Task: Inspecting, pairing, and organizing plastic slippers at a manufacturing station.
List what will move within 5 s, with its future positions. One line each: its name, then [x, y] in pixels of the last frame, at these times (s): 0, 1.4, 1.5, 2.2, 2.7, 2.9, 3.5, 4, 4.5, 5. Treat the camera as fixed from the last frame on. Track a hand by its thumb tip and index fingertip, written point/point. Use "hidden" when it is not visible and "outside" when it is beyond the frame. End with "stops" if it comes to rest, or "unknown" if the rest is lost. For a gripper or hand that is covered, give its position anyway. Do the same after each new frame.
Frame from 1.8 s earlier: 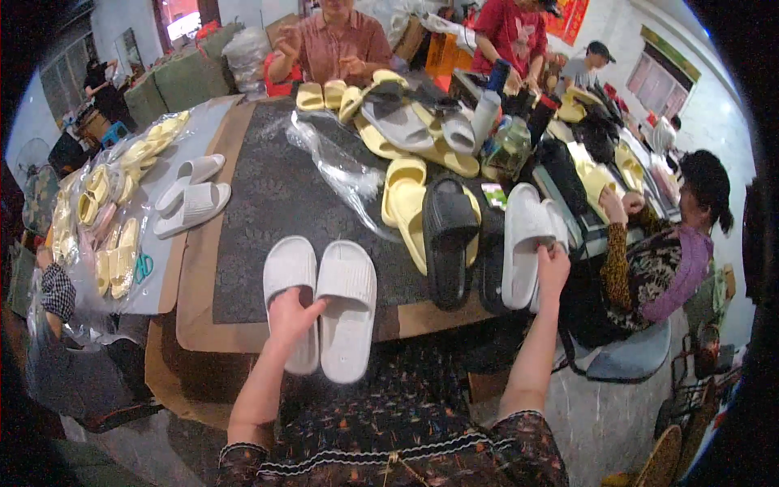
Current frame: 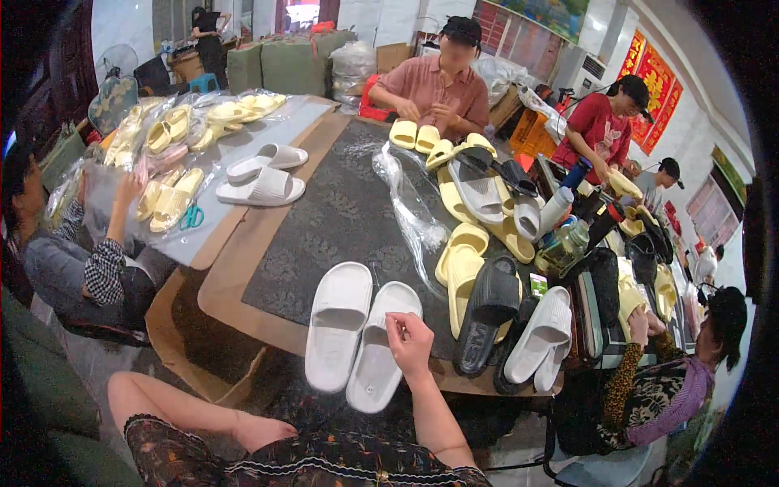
left hand: [278, 465]/[291, 457] [279, 451]/[295, 436] [282, 450]/[300, 433] [266, 470]/[280, 461] [255, 441]/[265, 437] [260, 448]/[274, 442] [272, 461]/[280, 447] [273, 456]/[289, 443] [293, 385]/[300, 371] [370, 281]/[364, 266]
right hand: [389, 319]/[389, 317] [391, 317]/[392, 314] [391, 317]/[392, 314] [389, 319]/[389, 315] [388, 318]/[388, 315] [389, 319]/[390, 316] [390, 319]/[391, 317] [389, 319]/[390, 316] [410, 315]/[407, 313] [400, 286]/[402, 281]

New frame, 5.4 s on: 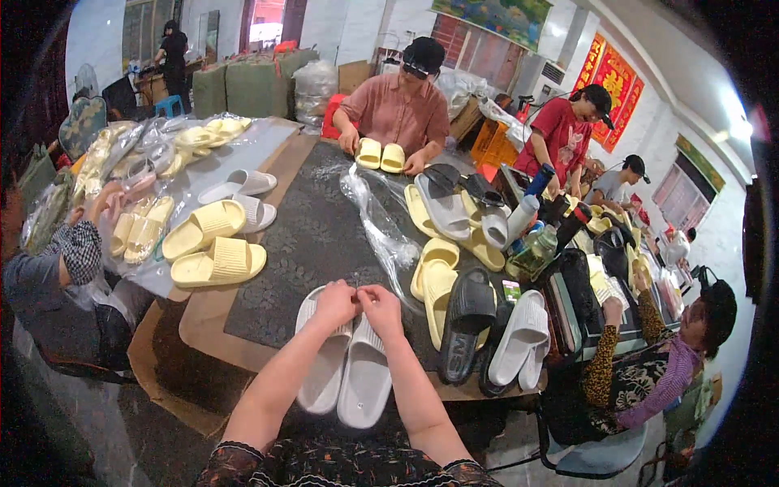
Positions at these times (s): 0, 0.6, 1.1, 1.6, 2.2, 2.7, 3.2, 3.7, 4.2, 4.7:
left hand: [356, 309]/[351, 301] [361, 288]/[360, 286] [352, 283]/[353, 285] [343, 271]/[345, 273] [357, 284]/[357, 283] [356, 281]/[357, 280] [352, 278]/[353, 278] [361, 288]/[361, 287] [358, 283]/[358, 283] [352, 278]/[352, 278]

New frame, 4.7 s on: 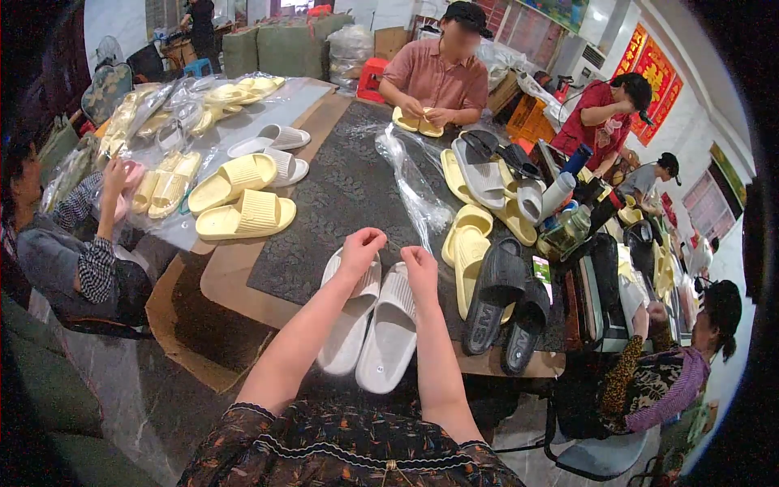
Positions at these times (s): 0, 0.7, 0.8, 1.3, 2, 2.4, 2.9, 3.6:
left hand: [385, 237]/[385, 237] [395, 249]/[395, 251] [385, 238]/[386, 239] [393, 246]/[393, 245] [388, 239]/[387, 240] [396, 250]/[395, 250] [377, 232]/[378, 233] [280, 162]/[246, 148]
right hand: [406, 248]/[403, 250] [402, 251]/[401, 252] [402, 250]/[401, 251] [402, 251]/[401, 253] [405, 249]/[404, 251] [403, 249]/[402, 250] [417, 246]/[420, 245] [359, 319]/[384, 322]

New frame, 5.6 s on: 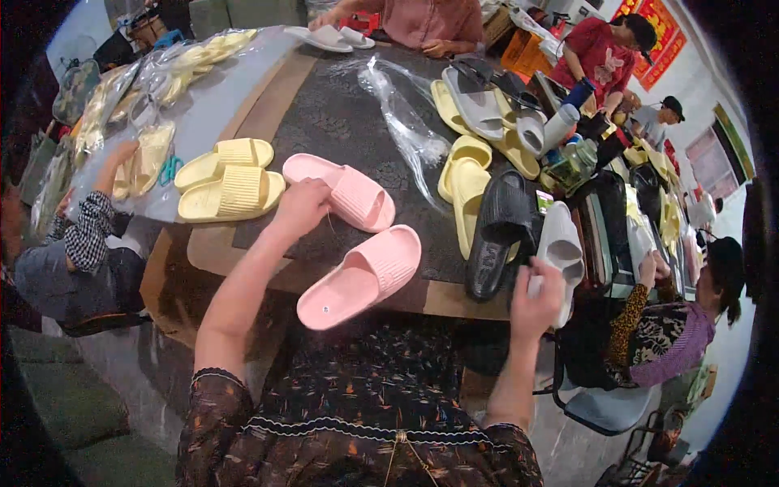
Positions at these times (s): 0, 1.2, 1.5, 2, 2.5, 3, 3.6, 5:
pink ribbed slipper (left foot): [341, 191] [344, 249] [344, 268] stops
pink ribbed slipper (right foot): [360, 276] [389, 277] stops
left hand: [328, 207]/[325, 199] [369, 274]/[361, 255] [363, 199]/[358, 188] [380, 187]/[380, 183] [383, 190]/[383, 188] [382, 187]/[382, 187] stops
right hand: [526, 270]/[538, 263] [385, 210]/[389, 210] [390, 187]/[391, 188] [394, 190]/[395, 190] [396, 191]/[396, 192] [397, 189]/[395, 190] [394, 191]/[392, 191] [402, 188]/[400, 188]

